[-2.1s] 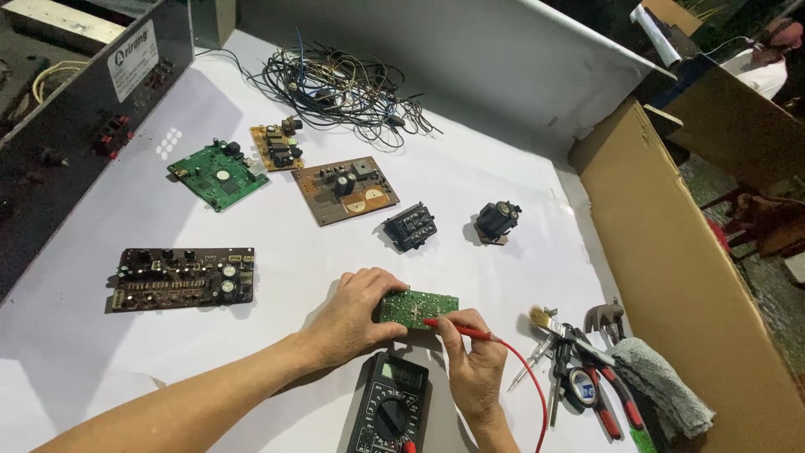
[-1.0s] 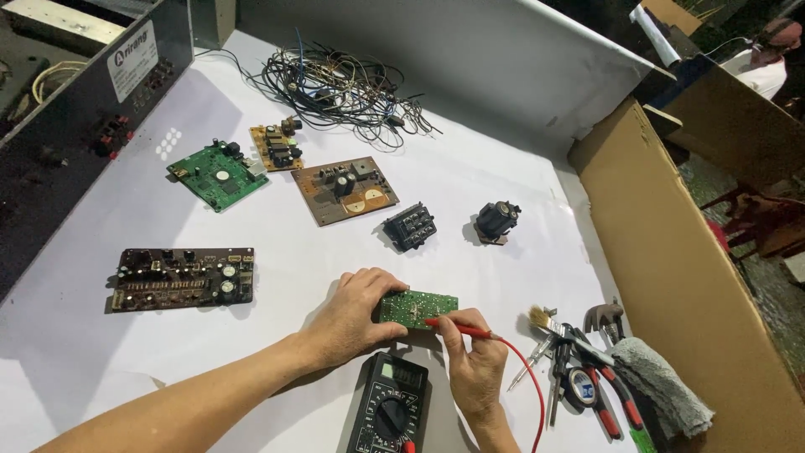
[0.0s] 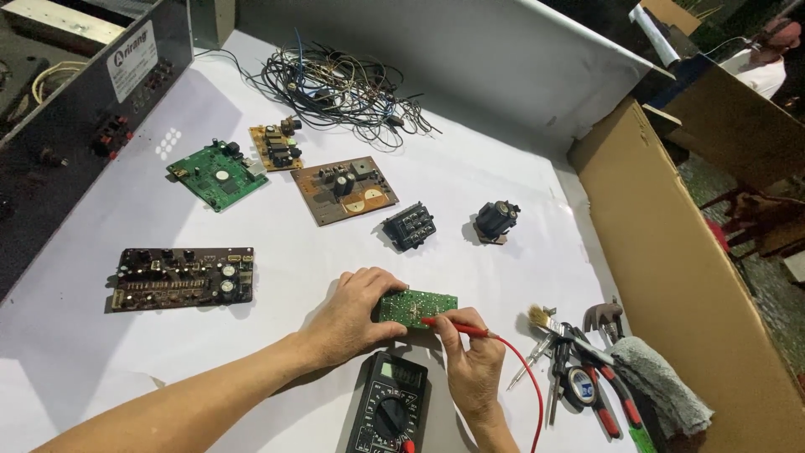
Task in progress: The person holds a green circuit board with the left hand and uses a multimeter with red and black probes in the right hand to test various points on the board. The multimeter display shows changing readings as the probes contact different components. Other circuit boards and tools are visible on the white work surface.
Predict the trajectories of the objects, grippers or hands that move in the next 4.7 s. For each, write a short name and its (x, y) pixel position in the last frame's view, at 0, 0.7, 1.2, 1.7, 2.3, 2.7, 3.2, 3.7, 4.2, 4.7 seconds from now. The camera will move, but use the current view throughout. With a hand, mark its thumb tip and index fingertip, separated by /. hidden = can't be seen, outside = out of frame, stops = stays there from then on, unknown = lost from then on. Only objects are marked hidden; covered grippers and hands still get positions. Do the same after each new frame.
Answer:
red multimeter probe: (462, 327) (462, 327) (463, 328) (462, 328) (446, 331) (445, 331) (443, 331) (445, 331) (441, 330) (437, 329)
right hand: (442, 319)/(438, 324) (442, 318)/(436, 322) (443, 318)/(436, 321) (443, 319)/(437, 321) (430, 324)/(418, 316) (429, 323)/(418, 317) (427, 323)/(416, 317) (427, 323)/(417, 313) (424, 323)/(414, 315) (418, 322)/(409, 314)

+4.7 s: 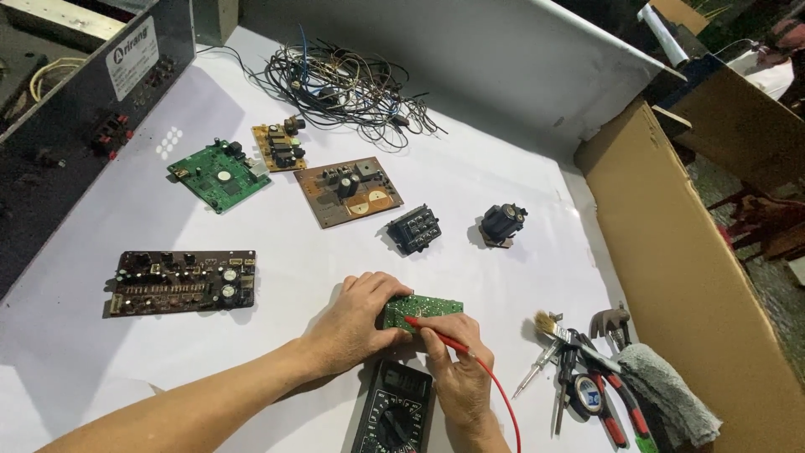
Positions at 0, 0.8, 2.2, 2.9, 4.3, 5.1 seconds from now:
red multimeter probe: (443, 337) (444, 339) (456, 340) (465, 339) (472, 340) (480, 339)
right hand: (424, 330)/(414, 321) (425, 331)/(416, 326) (441, 331)/(431, 329) (449, 329)/(435, 332) (456, 328)/(444, 332) (464, 327)/(450, 330)

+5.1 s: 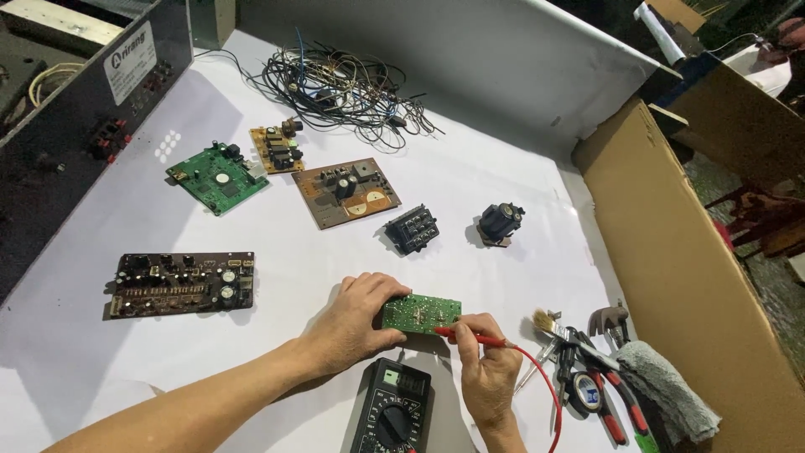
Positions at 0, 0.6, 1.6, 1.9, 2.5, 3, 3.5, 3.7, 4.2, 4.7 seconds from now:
red multimeter probe: (478, 337) (478, 337) (481, 338) (479, 331) (476, 322) (475, 318) (482, 323) stops
left hand: (405, 338)/(408, 295) (405, 338)/(407, 297) (405, 339)/(407, 296) (403, 337)/(406, 297) (400, 339)/(403, 296) (396, 344)/(399, 302) (398, 352)/(399, 307) stops
right hand: (462, 326)/(448, 329) (464, 325)/(451, 330) (469, 325)/(458, 333) (464, 320)/(453, 326) (464, 312)/(451, 325) (460, 309)/(448, 322) (456, 324)/(452, 323) stops

